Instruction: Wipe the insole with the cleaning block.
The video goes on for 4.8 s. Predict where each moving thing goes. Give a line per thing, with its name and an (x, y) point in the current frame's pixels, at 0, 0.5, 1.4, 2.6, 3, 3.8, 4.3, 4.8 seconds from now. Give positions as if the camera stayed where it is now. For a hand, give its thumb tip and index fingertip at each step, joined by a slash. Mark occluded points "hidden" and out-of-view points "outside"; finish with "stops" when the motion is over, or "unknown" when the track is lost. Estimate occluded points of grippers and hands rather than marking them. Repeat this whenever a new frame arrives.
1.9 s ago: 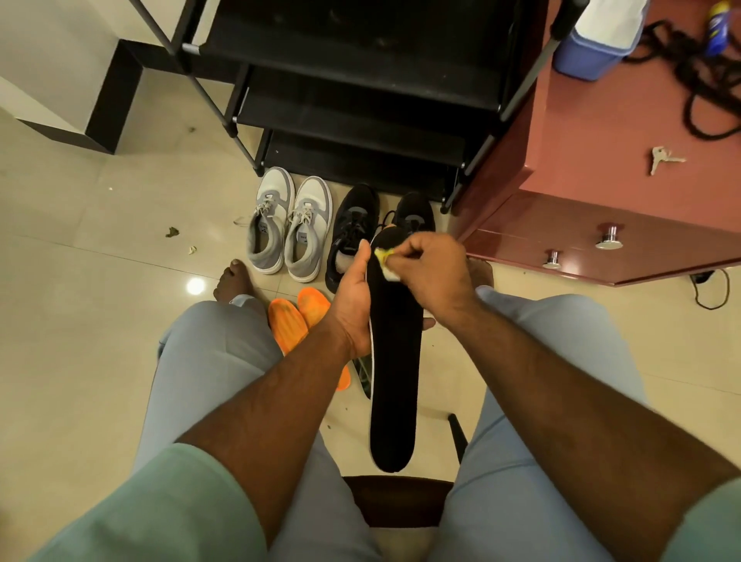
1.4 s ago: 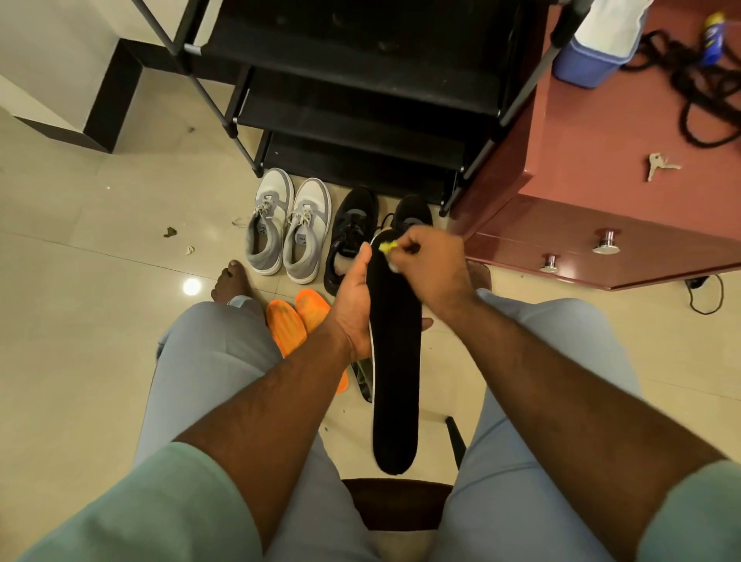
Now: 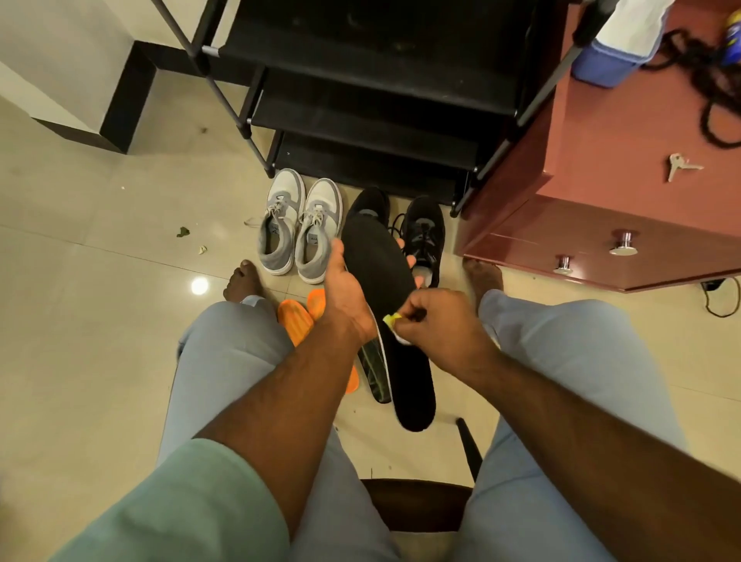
black and white insole: (390, 315) (404, 322) (382, 308) (403, 324) (403, 333) (416, 335) (406, 351) (401, 350)
yellow and white cleaning block: (395, 326) (407, 241) (424, 270) (419, 251) (411, 263) (423, 250) (400, 266) (390, 274)
left hand: (341, 240)/(396, 241) (362, 234)/(423, 248) (348, 207)/(385, 231) (421, 286)/(427, 242) (419, 287)/(423, 251) (423, 296)/(427, 248) (380, 232)/(428, 257) (384, 246)/(411, 237)
right hand: (394, 321)/(397, 323) (411, 237)/(411, 240) (419, 265)/(419, 263) (417, 252)/(416, 231) (407, 264)/(406, 247) (423, 247)/(419, 230) (412, 267)/(401, 254) (403, 274)/(391, 264)

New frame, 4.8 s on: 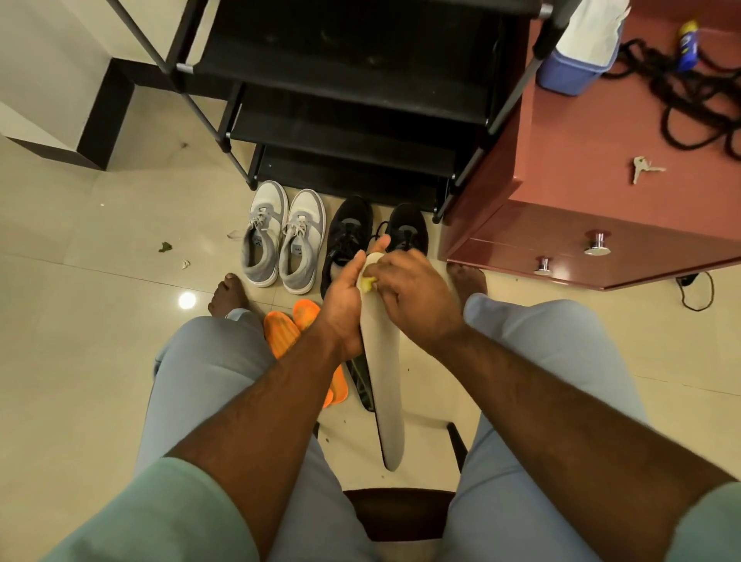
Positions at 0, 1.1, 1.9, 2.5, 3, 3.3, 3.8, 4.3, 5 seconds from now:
black and white insole: (383, 358) (385, 355) (388, 345) (389, 345) (383, 343) (388, 343) (390, 346) (390, 352) (385, 337)
yellow and white cleaning block: (368, 283) (371, 293) (393, 284) (376, 277) (356, 285) (376, 277) (363, 280) (367, 284) (395, 255)
left hand: (362, 256)/(389, 245) (354, 251)/(389, 245) (347, 248)/(380, 245) (350, 245)/(382, 242) (347, 244)/(377, 242) (350, 246)/(379, 245) (350, 249)/(383, 241) (353, 253)/(383, 244) (327, 228)/(364, 230)
right hand: (381, 283)/(368, 273) (385, 300)/(374, 288) (398, 280)/(389, 267) (379, 275)/(370, 259) (367, 298)/(358, 282) (378, 275)/(370, 256) (363, 279)/(359, 266) (361, 285)/(356, 271) (389, 254)/(389, 246)

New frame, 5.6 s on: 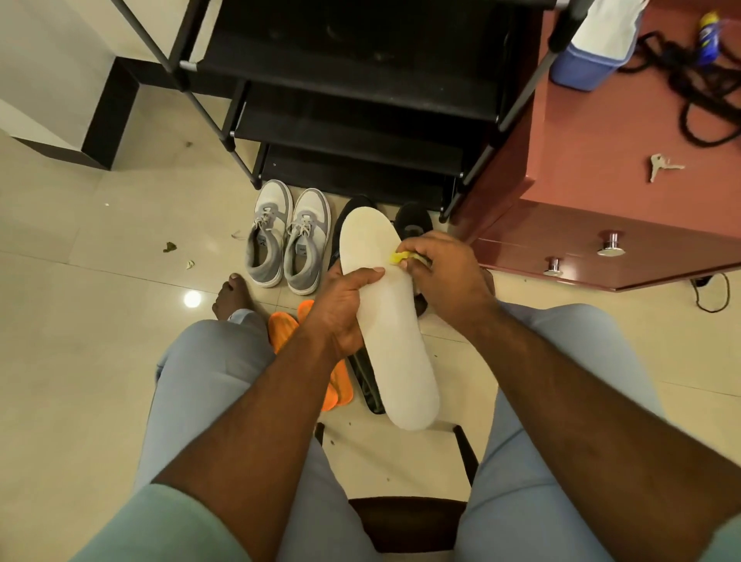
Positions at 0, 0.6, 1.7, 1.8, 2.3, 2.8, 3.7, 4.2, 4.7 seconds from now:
black and white insole: (390, 317) (390, 331) (387, 329) (394, 326) (388, 333) (375, 337) (386, 316) stops
yellow and white cleaning block: (403, 257) (415, 253) (396, 300) (402, 274) (397, 262) (385, 275) (374, 272) (374, 265) (388, 258)
left hand: (384, 275)/(383, 254) (394, 303)/(400, 269) (359, 252)/(412, 266) (356, 250)/(416, 264) (368, 255)/(414, 273) (360, 255)/(406, 281) (357, 259)/(401, 260) (363, 258)/(402, 267) (361, 258)/(397, 270)
right hand: (407, 253)/(398, 242) (420, 252)/(409, 241) (402, 298)/(388, 290) (409, 269)/(396, 261) (404, 258)/(397, 247) (386, 276)/(378, 263) (373, 270)/(373, 257) (370, 266)/(370, 258) (382, 258)/(380, 250)

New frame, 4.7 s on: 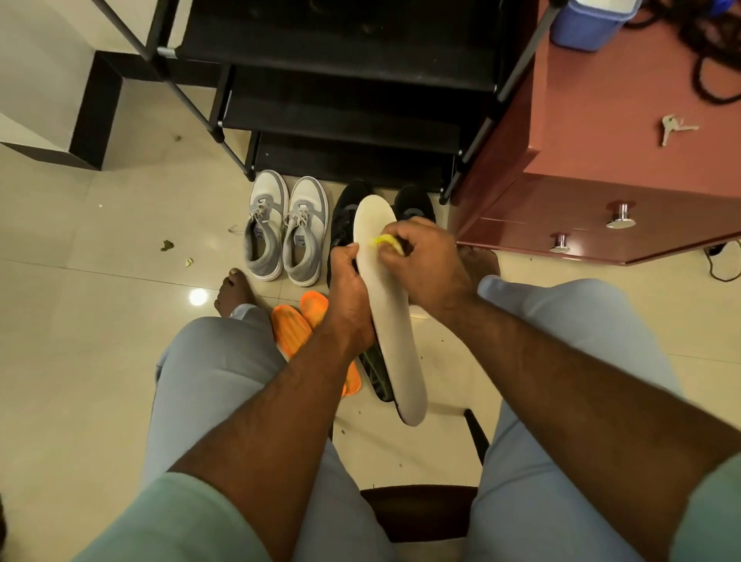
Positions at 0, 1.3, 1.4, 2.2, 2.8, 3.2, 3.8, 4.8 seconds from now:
black and white insole: (390, 308) (374, 300) (373, 299) (370, 297) (387, 300) (378, 297) (384, 284) (389, 293)
yellow and white cleaning block: (388, 242) (366, 267) (366, 268) (365, 279) (376, 245) (359, 268) (385, 249) (369, 278)
left hand: (359, 244)/(398, 254) (327, 223)/(386, 230) (323, 223)/(383, 231) (327, 226)/(383, 234) (340, 231)/(397, 237) (326, 228)/(388, 234) (327, 227)/(379, 224) (352, 244)/(408, 255)
right hand: (381, 243)/(379, 234) (359, 267)/(352, 257) (357, 271)/(350, 261) (357, 281)/(346, 274) (368, 241)/(366, 233) (353, 271)/(346, 261) (393, 252)/(385, 230) (385, 297)/(371, 273)

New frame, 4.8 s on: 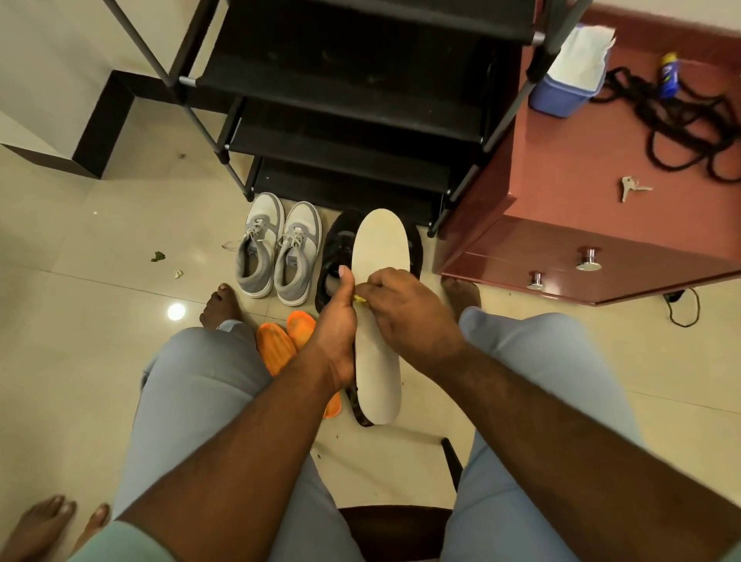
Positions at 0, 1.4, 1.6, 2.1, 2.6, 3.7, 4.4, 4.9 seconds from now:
black and white insole: (377, 314) (359, 297) (363, 292) (365, 289) (364, 294) (370, 306) (378, 366) (392, 363)
yellow and white cleaning block: (360, 299) (360, 292) (381, 286) (388, 278) (381, 273) (376, 312) (402, 360) (410, 406)
left hand: (347, 266)/(397, 280) (324, 266)/(374, 268) (324, 265)/(372, 266) (327, 263)/(379, 264) (328, 265)/(382, 268) (335, 282)/(387, 287) (336, 343)/(391, 343) (373, 357)/(413, 360)
right hand: (373, 318)/(362, 295) (372, 315)/(366, 297) (383, 290)/(378, 271) (391, 277)/(387, 266) (384, 275)/(377, 260) (383, 311)/(369, 298) (409, 362)/(396, 343) (412, 410)/(400, 393)

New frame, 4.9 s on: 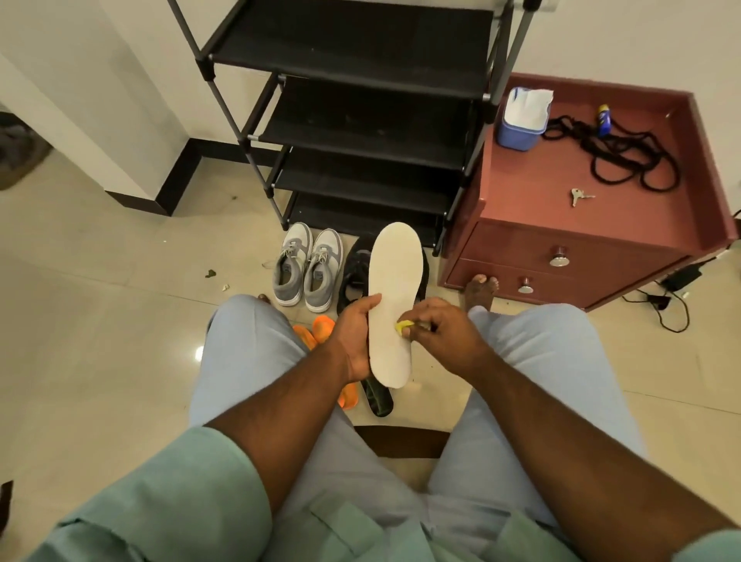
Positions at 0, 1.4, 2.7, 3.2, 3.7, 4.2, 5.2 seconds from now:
black and white insole: (393, 302) (382, 283) (371, 273) (361, 268) (366, 268) (376, 270) (371, 272)
yellow and white cleaning block: (404, 327) (400, 285) (388, 315) (386, 319) (389, 295) (382, 296) (370, 317)
left hand: (379, 296)/(407, 303) (372, 301)/(380, 294) (364, 292)/(375, 287) (355, 285)/(375, 281) (359, 286)/(378, 280) (365, 285)/(380, 274) (348, 273)/(391, 277)
right hand: (405, 328)/(398, 318) (397, 289)/(395, 279) (387, 320)/(381, 313) (386, 323)/(378, 314) (387, 300)/(382, 289) (380, 299)/(375, 290) (371, 320)/(364, 308)

